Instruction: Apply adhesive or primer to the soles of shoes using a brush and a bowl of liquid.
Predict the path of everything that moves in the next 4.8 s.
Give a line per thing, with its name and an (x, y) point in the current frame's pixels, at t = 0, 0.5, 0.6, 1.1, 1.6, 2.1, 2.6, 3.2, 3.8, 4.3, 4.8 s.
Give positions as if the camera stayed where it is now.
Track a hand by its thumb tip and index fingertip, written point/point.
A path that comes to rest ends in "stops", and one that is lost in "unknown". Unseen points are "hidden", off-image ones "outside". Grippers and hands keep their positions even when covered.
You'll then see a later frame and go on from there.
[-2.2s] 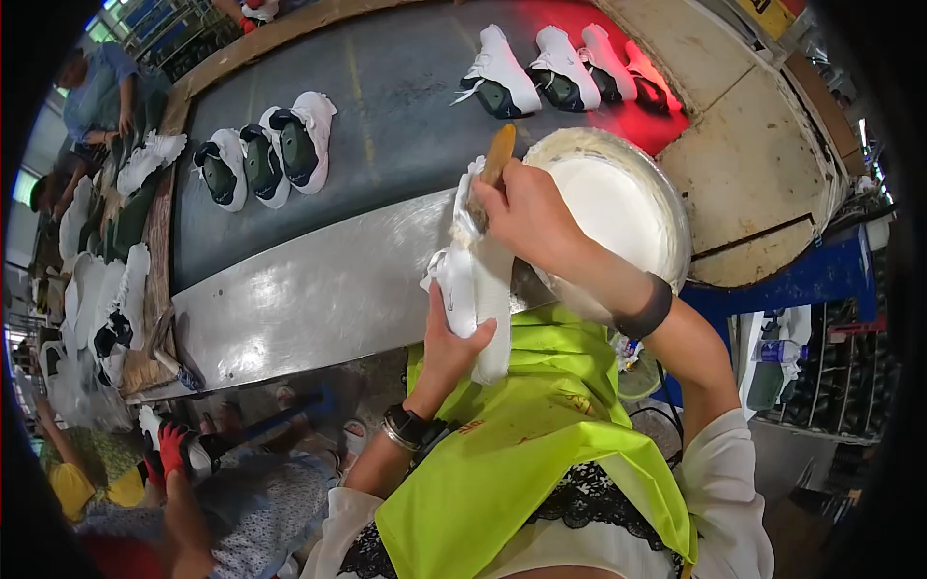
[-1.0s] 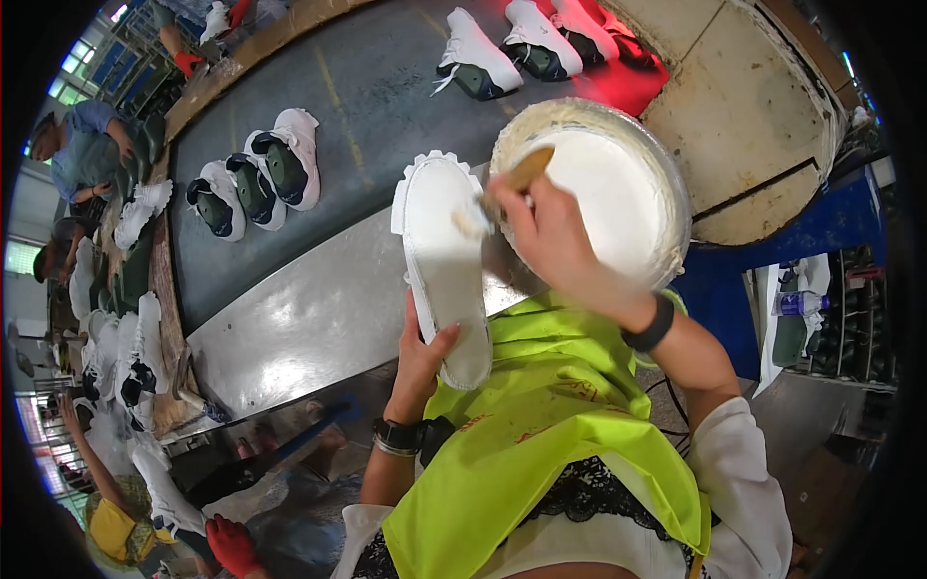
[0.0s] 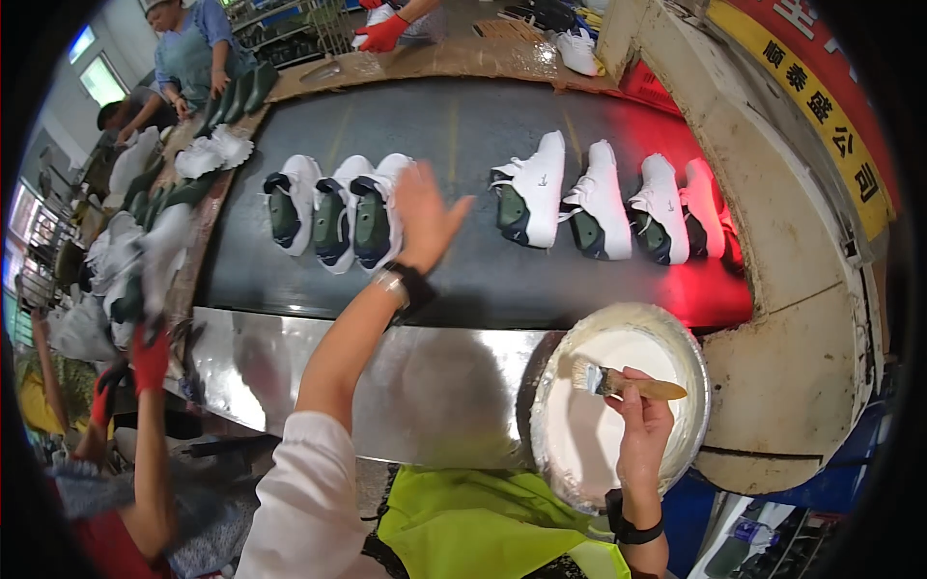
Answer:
wooden-handled glue brush: (626, 384) (629, 403) (624, 399) (635, 444) (607, 379) (625, 393) (487, 387) (525, 395) (458, 350) (510, 366) (452, 401)
white sneaker on green last: (381, 211) (397, 190) (397, 200) (410, 374) (380, 370) (407, 391) (432, 424) (424, 425) (421, 447) (410, 432) (382, 427)
left hand: (469, 200)/(426, 162) (408, 212)/(374, 202) (410, 221)/(383, 207) (357, 393)/(341, 376) (370, 416)/(342, 339) (391, 439)/(378, 383) (421, 474)/(397, 410) (411, 476)/(392, 410) (426, 475)/(400, 413) (404, 471)/(387, 412) (384, 466)/(378, 410)
right hand: (631, 388)/(625, 371) (632, 404)/(621, 397) (628, 402)/(617, 397) (645, 450)/(642, 428) (599, 385)/(606, 380) (627, 391)/(624, 381) (477, 385)/(479, 375) (524, 394)/(529, 385) (441, 360)/(462, 358) (498, 373)/(506, 364) (444, 409)/(453, 398)

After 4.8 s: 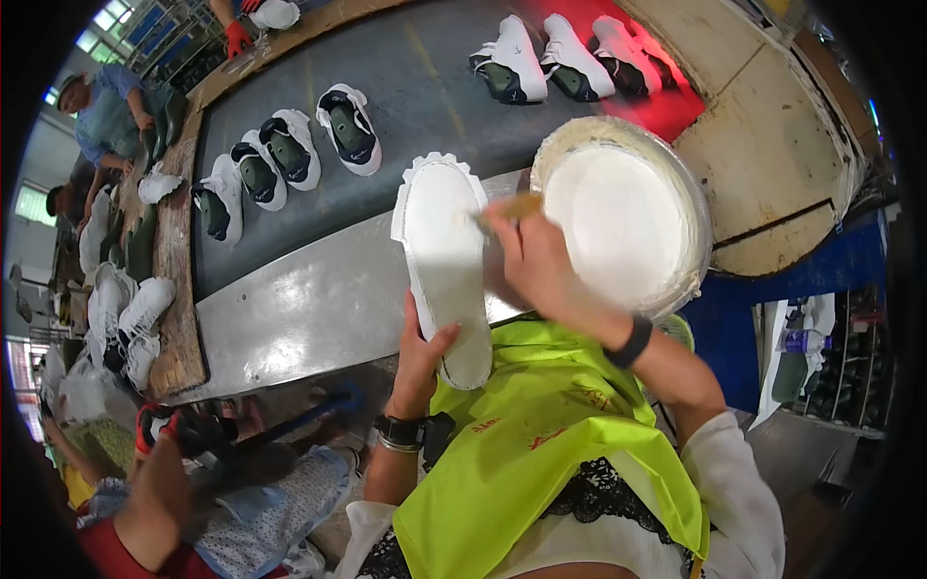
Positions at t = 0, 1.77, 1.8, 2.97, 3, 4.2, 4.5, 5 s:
wooden-handled glue brush: (500, 213) (606, 195) (614, 200) (622, 199) (619, 197) (484, 192) (535, 164) (470, 208)
white sneaker on green last: (443, 269) (452, 60) stops
white sneaker on green last: (349, 129) (352, 119) (368, 112) (412, 260) (416, 258) (469, 279) (465, 277) (461, 283)
left hand: (457, 326)/(428, 283) (364, 121)/(355, 131) (370, 114)/(373, 122) (388, 314)/(356, 246) (389, 312)/(357, 246) (477, 334)/(446, 292) stops
right hand: (496, 220)/(499, 212) (616, 190)/(605, 187) (625, 193)/(613, 190) (622, 192)/(620, 197) (618, 192)/(619, 199) (477, 187)/(482, 191) (526, 166)/(533, 167) (464, 205)/(475, 206)

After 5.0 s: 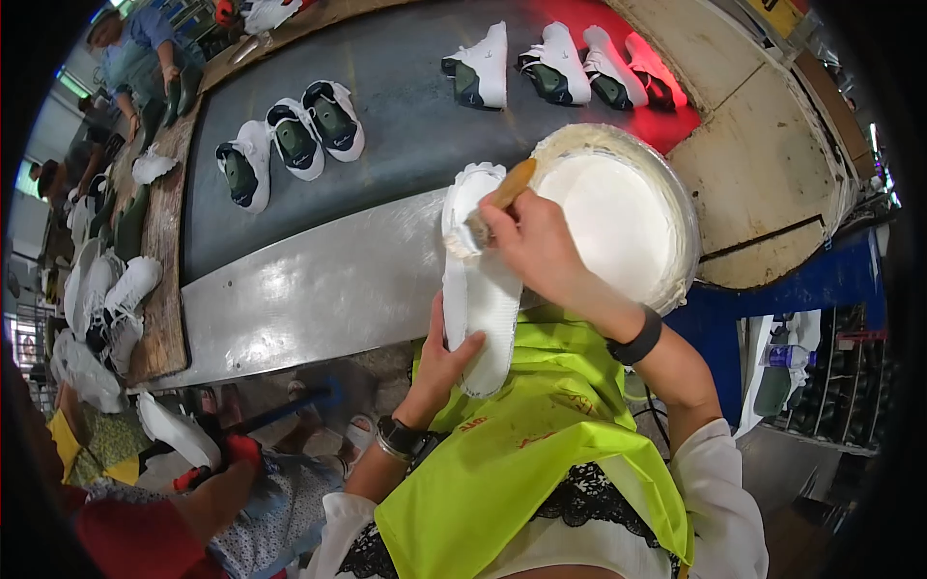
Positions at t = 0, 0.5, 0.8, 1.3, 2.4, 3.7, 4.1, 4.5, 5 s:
wooden-handled glue brush: (492, 207) (483, 195) (532, 166) (508, 143) (522, 131) (642, 192) (645, 211) (643, 223) (665, 216)
white sneaker on green last: (482, 278) (483, 284) (468, 279) (464, 278) (453, 272) (445, 50) stops
white sneaker on green last: (335, 120) (335, 120) (335, 120) (335, 120) (335, 120) (335, 120) (335, 120) (335, 120) (359, 81)
left hand: (483, 334)/(451, 290) (487, 335)/(450, 291) (466, 335)/(445, 294) (462, 335)/(444, 293) (442, 335)/(427, 297) (591, 135)/(606, 120) (636, 179)/(642, 161) (640, 193)/(646, 181) (398, 106)/(373, 100)
right hand: (488, 203)/(495, 205) (481, 192)/(493, 199) (523, 173)/(525, 171) (497, 148)/(504, 151) (515, 131)/(527, 131) (663, 183)/(644, 170) (667, 195)/(651, 189) (680, 208)/(667, 200) (687, 207)/(674, 201)

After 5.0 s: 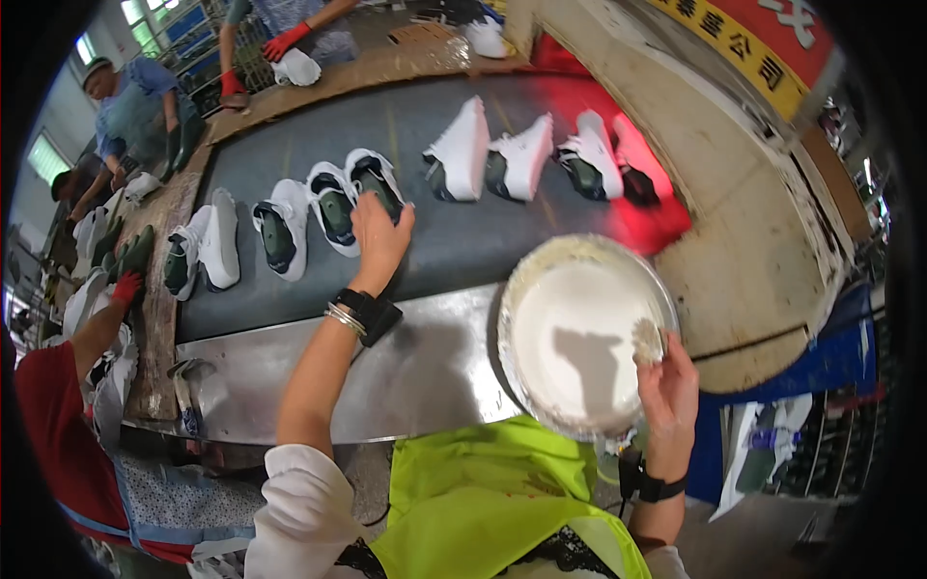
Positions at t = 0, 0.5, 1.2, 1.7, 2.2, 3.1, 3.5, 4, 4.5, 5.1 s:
wooden-handled glue brush: (649, 342) (630, 322) (597, 353) (574, 333) (495, 300) (455, 301) (453, 263) (444, 271) (443, 299) (393, 260)
white sneaker on green last: (377, 185) (352, 199) (370, 375) (367, 374) (413, 385) (427, 391) (427, 393) (399, 389) (378, 388) (367, 390)
left hand: (411, 211)/(388, 201) (355, 201)/(339, 209) (370, 428)/(332, 365) (357, 413)/(334, 352) (411, 434)/(405, 401) (421, 437)/(396, 392) (422, 437)/(396, 390) (394, 435)/(389, 398) (367, 434)/(382, 412) (358, 436)/(372, 414)
right hand: (670, 333)/(659, 327) (649, 314)/(632, 309) (609, 344)/(593, 342) (581, 332)/(581, 334) (500, 300)/(493, 286) (456, 294)/(464, 300) (447, 263)/(462, 264) (439, 270)/(452, 270) (447, 297)/(451, 287) (389, 264)/(390, 253)

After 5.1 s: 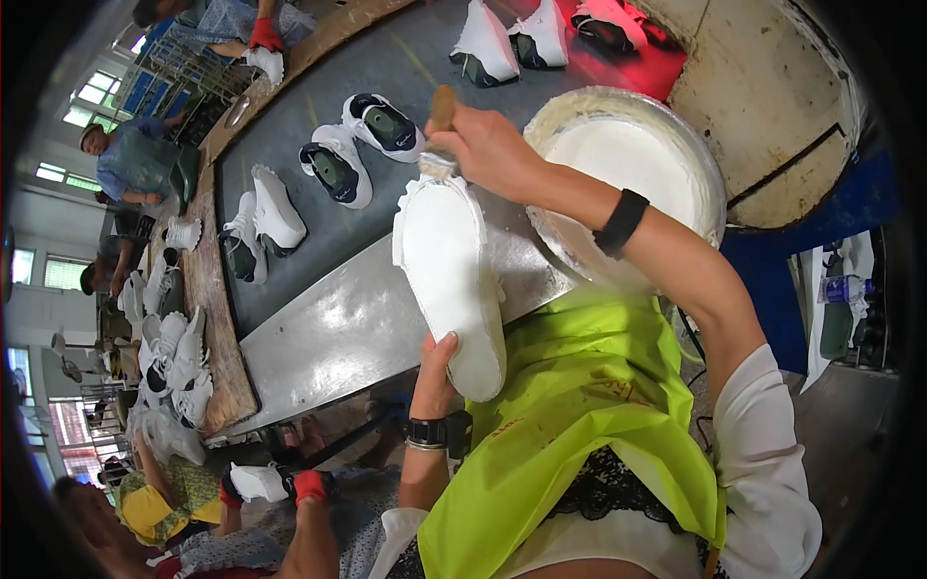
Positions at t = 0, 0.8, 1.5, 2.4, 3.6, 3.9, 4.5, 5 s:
wooden-handled glue brush: (440, 133) (596, 141) (632, 149) (604, 169) (471, 145) (531, 218) (430, 211) (480, 261)
white sneaker on green last: (450, 284) (421, 58) (439, 52) stops
white sneaker on green last: (384, 127) (384, 127) (394, 116) (396, 293) (452, 291) (443, 294) (444, 306) (421, 310)
left hand: (452, 333)/(461, 312) (427, 55)/(414, 67) (417, 115)/(383, 129) (424, 340)/(353, 302) (486, 344)/(441, 296) (477, 348)/(437, 300) (479, 347)/(434, 299) (465, 351)/(427, 300)
right hand: (438, 136)/(436, 130) (597, 142)/(589, 138) (639, 145)/(626, 140) (600, 173)/(609, 176) (463, 140)/(474, 148) (525, 211)/(541, 222) (427, 210)/(432, 206) (477, 265)/(479, 257)

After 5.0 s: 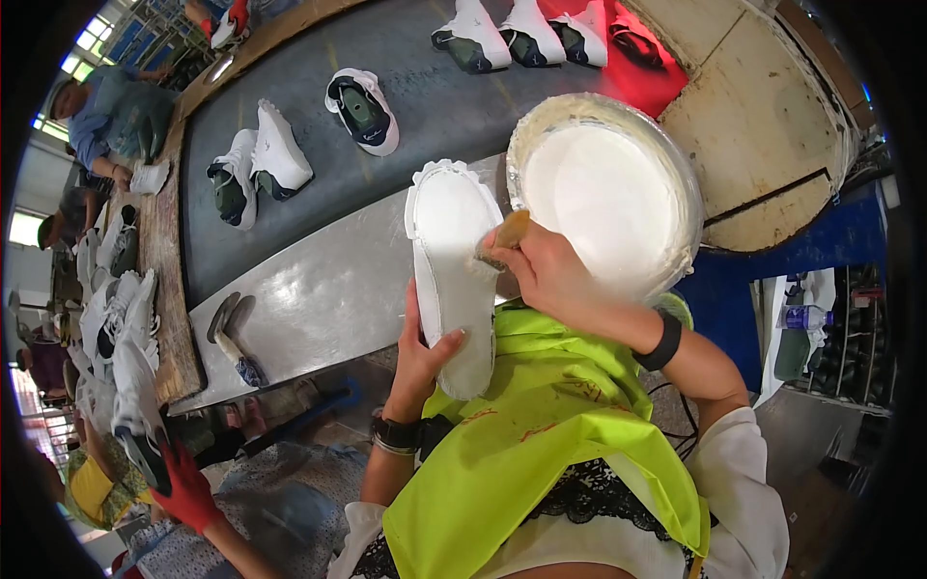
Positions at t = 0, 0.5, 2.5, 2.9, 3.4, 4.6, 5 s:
wooden-handled glue brush: (501, 240) (533, 202) (687, 221) (607, 191) (631, 185) (543, 136) (554, 156)
white sneaker on green last: (453, 278) (450, 280) (497, 41) stops
white sneaker on green last: (362, 110) (362, 110) (422, 205) (398, 222) (466, 247) (503, 262) (495, 260)
left hand: (461, 333)/(420, 279) (456, 339)/(419, 282) (381, 233)/(385, 226) (406, 282)/(342, 245) (416, 310)/(405, 260) (501, 345)/(458, 294) (492, 345)/(452, 293)
right hand: (501, 243)/(498, 236) (537, 198)/(533, 191) (694, 209)/(679, 203) (609, 194)/(614, 195) (640, 177)/(630, 175) (531, 125)/(534, 136) (555, 154)/(554, 162)

